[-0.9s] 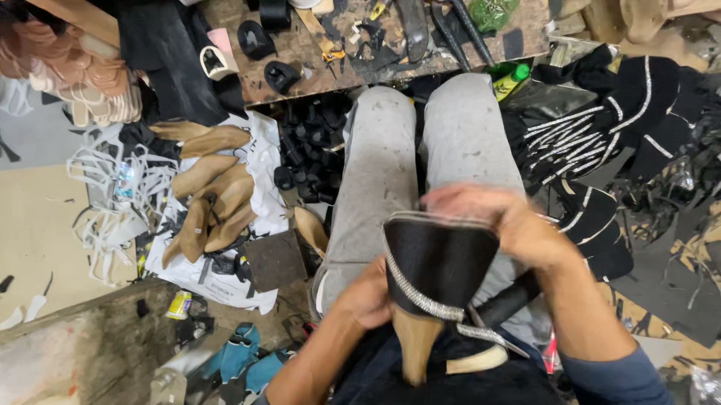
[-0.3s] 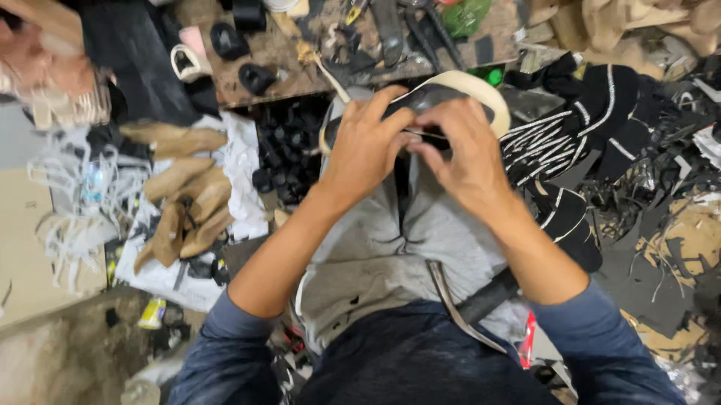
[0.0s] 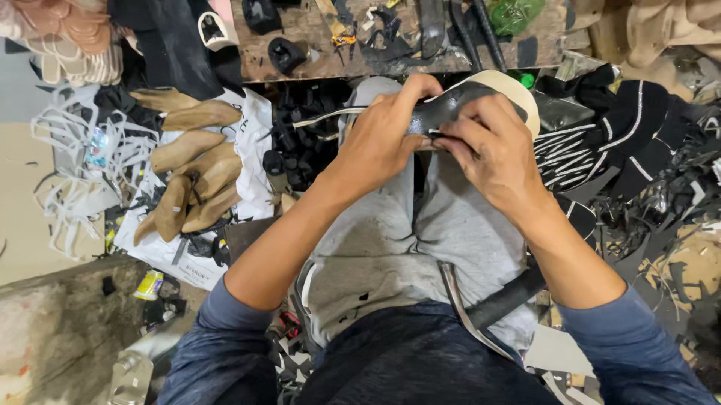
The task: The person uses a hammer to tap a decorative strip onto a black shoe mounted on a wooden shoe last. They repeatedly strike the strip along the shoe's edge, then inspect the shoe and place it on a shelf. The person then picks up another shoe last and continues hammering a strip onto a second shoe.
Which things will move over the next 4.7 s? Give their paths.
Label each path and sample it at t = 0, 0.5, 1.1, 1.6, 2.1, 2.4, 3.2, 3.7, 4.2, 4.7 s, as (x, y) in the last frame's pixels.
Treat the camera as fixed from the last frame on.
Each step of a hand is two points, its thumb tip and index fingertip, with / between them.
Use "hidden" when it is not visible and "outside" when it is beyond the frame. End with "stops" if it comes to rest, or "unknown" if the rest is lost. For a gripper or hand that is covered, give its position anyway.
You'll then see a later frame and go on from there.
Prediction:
black shoe on a wooden last: (445, 114) (432, 122) (438, 124) (418, 141) (416, 137) (435, 129) (440, 135) (420, 136) stops
left hand: (426, 137)/(435, 91) (424, 143)/(434, 99) (430, 144)/(428, 78) (425, 161)/(410, 108) (423, 158)/(409, 108) (420, 160)/(407, 112) (427, 157)/(419, 109) (422, 159)/(406, 110) (424, 161)/(408, 113) (423, 162)/(406, 116)
right hand: (441, 145)/(448, 129) (432, 136)/(441, 123) (435, 117)/(436, 88) (430, 126)/(426, 118) (427, 122)/(427, 114) (543, 66)/(539, 51) (449, 130)/(443, 108) (428, 129)/(423, 117) (433, 135)/(423, 123) (451, 148)/(425, 123)

